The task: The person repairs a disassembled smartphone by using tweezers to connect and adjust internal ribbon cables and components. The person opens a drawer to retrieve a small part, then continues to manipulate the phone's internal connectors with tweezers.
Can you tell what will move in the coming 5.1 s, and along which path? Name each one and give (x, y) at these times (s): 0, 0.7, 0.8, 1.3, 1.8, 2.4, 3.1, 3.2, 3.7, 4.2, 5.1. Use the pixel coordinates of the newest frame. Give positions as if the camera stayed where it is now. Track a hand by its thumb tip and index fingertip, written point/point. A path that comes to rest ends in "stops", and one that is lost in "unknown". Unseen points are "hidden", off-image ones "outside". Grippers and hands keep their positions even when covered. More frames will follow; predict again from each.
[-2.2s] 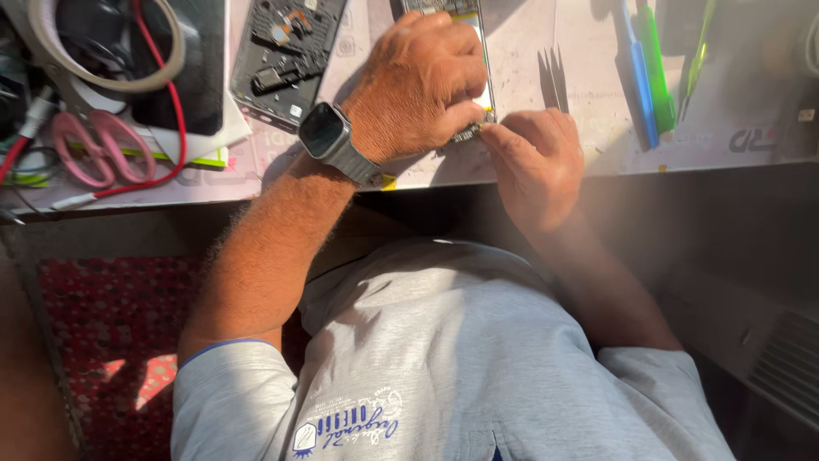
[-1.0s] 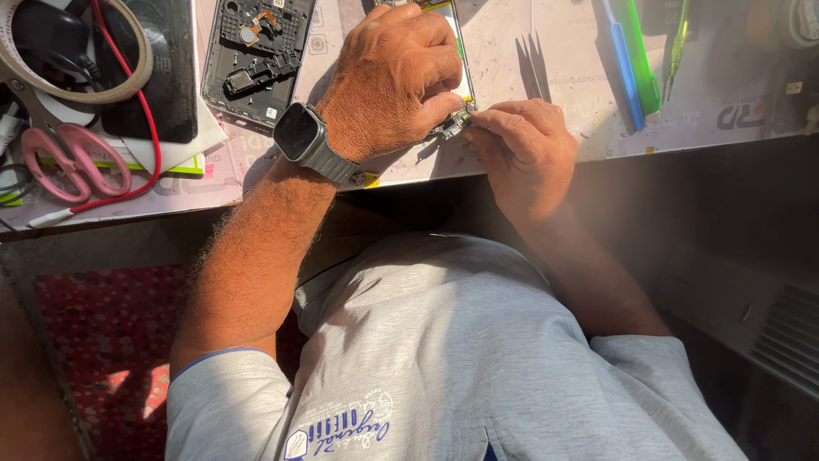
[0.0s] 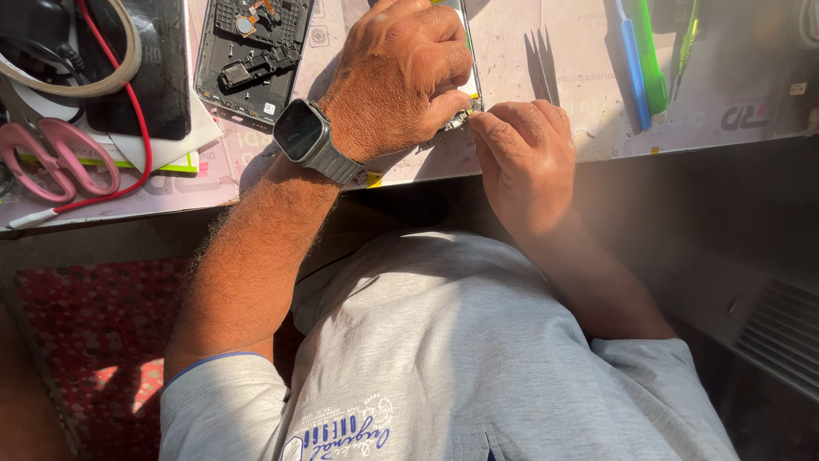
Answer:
opened smartphone with exposed battery: (440, 38) (440, 41) (441, 41) (437, 34) (419, 36) (404, 35) (410, 45) (407, 50) (411, 25) (419, 22) (418, 44)
left hand: (461, 102)/(453, 81) (461, 105)/(450, 85) (463, 110)/(449, 86) (453, 130)/(456, 86) (394, 128)/(364, 71) (414, 179)/(385, 106) (402, 131)/(358, 37) (416, 128)/(390, 42) (418, 109)/(422, 49) (425, 108)/(430, 50) (425, 114)/(430, 54)
right hand: (473, 132)/(472, 119) (468, 129)/(473, 121) (469, 130)/(475, 120) (471, 128)/(481, 117) (482, 91)/(491, 57) (419, 88)/(467, 58) (456, 66)/(449, 65) (457, 71)/(451, 71) (480, 135)/(450, 74) (465, 122)/(455, 71) (496, 121)/(498, 73)

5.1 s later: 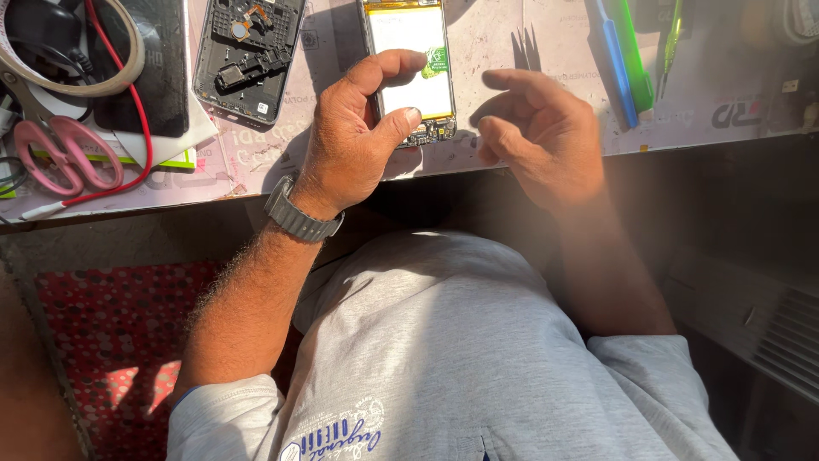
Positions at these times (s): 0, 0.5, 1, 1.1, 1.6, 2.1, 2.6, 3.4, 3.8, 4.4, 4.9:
opened smartphone with exposed battery: (411, 49) (420, 53) (417, 50) (418, 48) (419, 31) (419, 23) (419, 27) (420, 26) (420, 25) (420, 25) (415, 31)
metal tweezers: (527, 58) (529, 85) (548, 73) (564, 105) (593, 120) (511, 136) (499, 137) (526, 143) (528, 144) (530, 120) (547, 17)
left hand: (418, 115)/(423, 59) (416, 112)/(405, 20) (414, 110)/(404, 34) (414, 110)/(405, 41) (426, 120)/(424, 109) (424, 121)/(422, 119) (426, 121)/(422, 119) (428, 124)/(433, 107) stops
right hand: (486, 122)/(489, 77) (524, 105)/(537, 60) (547, 86)/(552, 62) (570, 91)/(569, 58) (537, 122)/(529, 105) (483, 137)/(482, 115) (469, 138)/(464, 118) (493, 141)/(490, 126) (494, 143)/(492, 127) (480, 118)/(492, 99) (554, 55)/(568, 8)

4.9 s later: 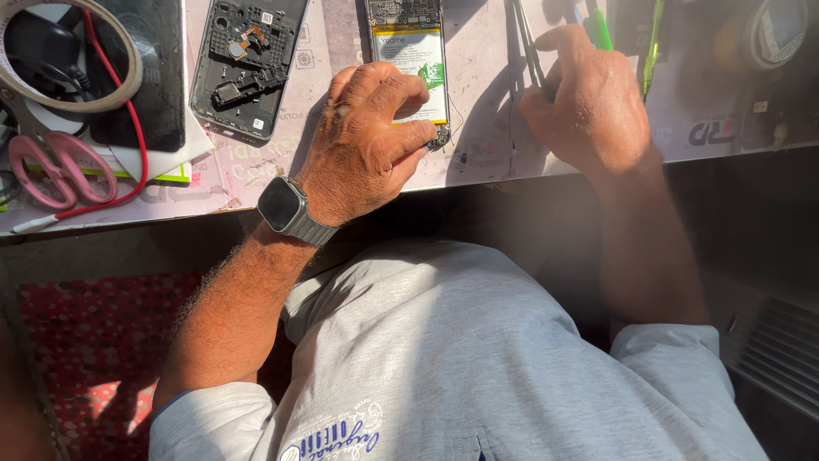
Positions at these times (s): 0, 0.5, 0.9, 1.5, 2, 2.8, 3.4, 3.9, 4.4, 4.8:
opened smartphone with exposed battery: (409, 64) (408, 73) (411, 89) (410, 86) (409, 73) (426, 72) (458, 241) (458, 204) (463, 192) (461, 197)
left hand: (424, 149)/(429, 136) (391, 138)/(356, 73) (388, 117)/(372, 108) (404, 104)/(385, 113) (394, 103)/(388, 106) (455, 145)/(449, 135) (458, 209)/(457, 185) (450, 178)/(448, 160) (455, 157)/(454, 142) (451, 147)/(449, 147)
right hand: (538, 83)/(550, 42) (427, 76)/(454, 63) (417, 95)/(447, 82) (419, 97)/(442, 86) (472, 103)/(491, 69) (493, 90)/(494, 64) (490, 219)/(470, 189) (478, 168)/(462, 156) (472, 152)/(468, 150) (470, 158)/(465, 153)

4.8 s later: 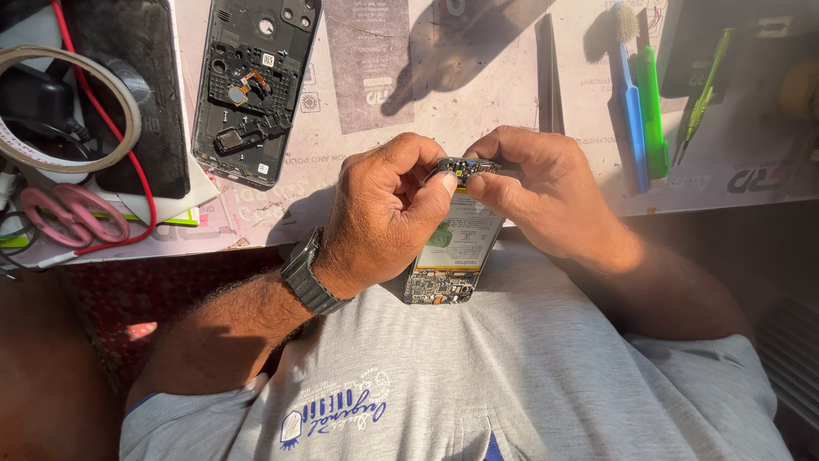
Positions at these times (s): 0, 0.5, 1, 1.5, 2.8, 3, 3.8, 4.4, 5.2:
opened smartphone with exposed battery: (457, 230) (457, 233) (457, 235) (456, 238) (453, 237) (454, 239) (451, 247) stops
left hand: (448, 177)/(445, 175) (447, 184)/(446, 180) (447, 186)/(442, 185) (449, 187)/(442, 188) (439, 191)/(442, 194) (442, 196)/(442, 193) (443, 202)/(439, 205) (436, 202)/(434, 206) (434, 207)/(437, 206)
right hand: (471, 185)/(466, 176) (471, 187)/(468, 179) (472, 193)/(470, 180) (467, 194)/(467, 185) (464, 201)/(462, 181) (465, 200)/(461, 179) (462, 207)/(461, 194) (466, 224)/(456, 193) (466, 215)/(457, 194)

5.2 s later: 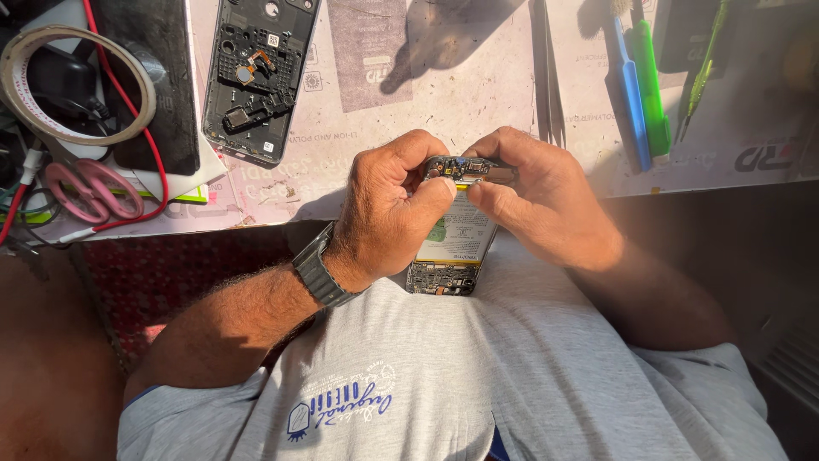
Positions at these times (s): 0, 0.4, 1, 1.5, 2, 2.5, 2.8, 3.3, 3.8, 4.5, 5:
opened smartphone with exposed battery: (456, 227) (454, 227) (462, 224) (465, 139) (444, 124) (440, 134) (436, 134) (427, 120) (434, 92) (426, 66) (428, 60)
metal tweezers: (546, 72) (546, 72) (546, 72) (546, 72) (546, 72) (561, 91) (570, 86) (619, 98) (606, 127) (594, 131) (578, 133)
left hand: (443, 183)/(446, 183) (438, 176)/(442, 180) (452, 193)/(449, 179) (475, 199)/(441, 87) (445, 170)/(457, 68) (421, 150)/(485, 98) (421, 148)/(480, 110) (407, 143)/(475, 112) (431, 139)/(452, 86) (426, 166)/(418, 99) (443, 164)/(437, 122)
right hand: (475, 192)/(465, 172) (464, 191)/(460, 170) (510, 178)/(485, 165) (535, 130)/(519, 104) (527, 151)/(522, 113) (562, 147)/(582, 95) (581, 138)/(594, 84) (585, 150)/(592, 142) (548, 145)/(568, 138) (543, 135)/(562, 123) (529, 136)/(554, 128)

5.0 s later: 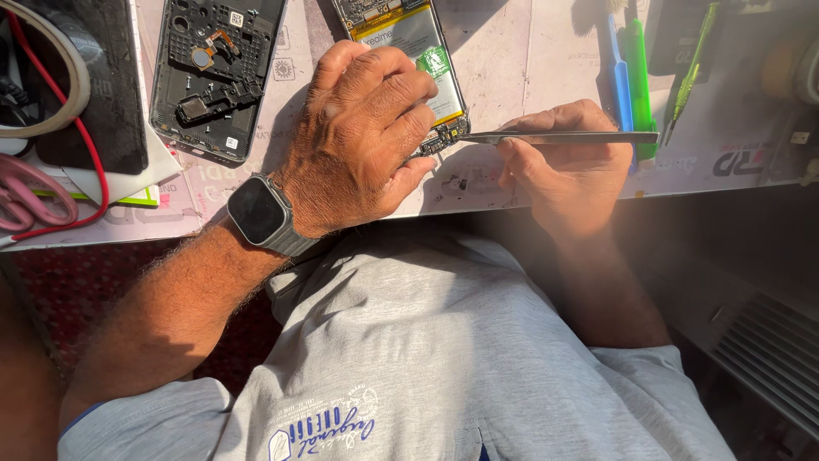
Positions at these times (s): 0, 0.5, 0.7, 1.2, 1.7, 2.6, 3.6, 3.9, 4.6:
opened smartphone with exposed battery: (407, 61) (405, 64) (401, 62) (409, 62) (407, 61) (401, 62) (406, 70) (402, 76) (398, 99)
metal tweezers: (558, 137) (551, 132) (551, 132) (553, 128) (549, 126) (541, 127) (544, 71) (526, 76) (526, 76)
left hand: (424, 168)/(417, 126) (427, 171)/(425, 122) (424, 170)/(424, 122) (425, 168)/(426, 121) (429, 166)/(426, 123) (438, 133)/(437, 129) (420, 163)/(452, 137) (388, 141)/(482, 109) (407, 94)/(449, 63)
right hand: (510, 140)/(535, 132) (504, 136)/(524, 129) (505, 133)/(525, 128) (505, 129)/(526, 128) (500, 127)/(524, 129) (492, 129)/(516, 128) (543, 127)/(559, 87) (520, 155)/(551, 115) (518, 146)/(553, 116)

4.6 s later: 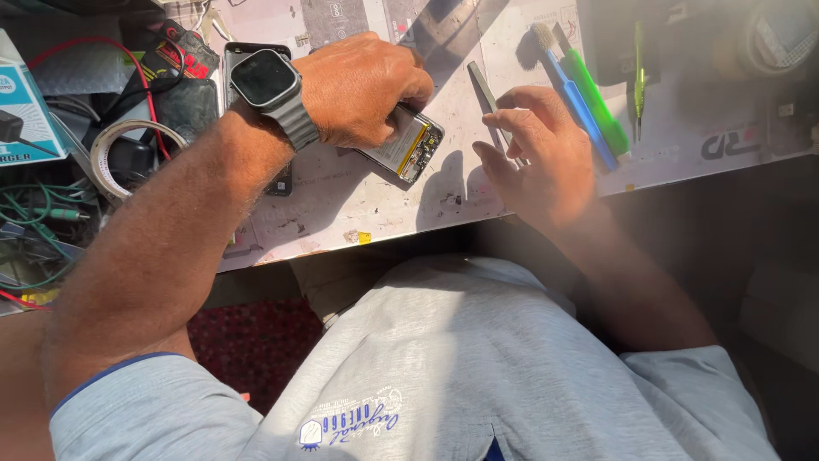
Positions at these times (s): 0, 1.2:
opened smartphone with exposed battery: (384, 131) (417, 117)
left hand: (389, 127)/(415, 101) (390, 67)/(402, 58)
right hand: (475, 147)/(487, 115) (438, 94)/(438, 65)

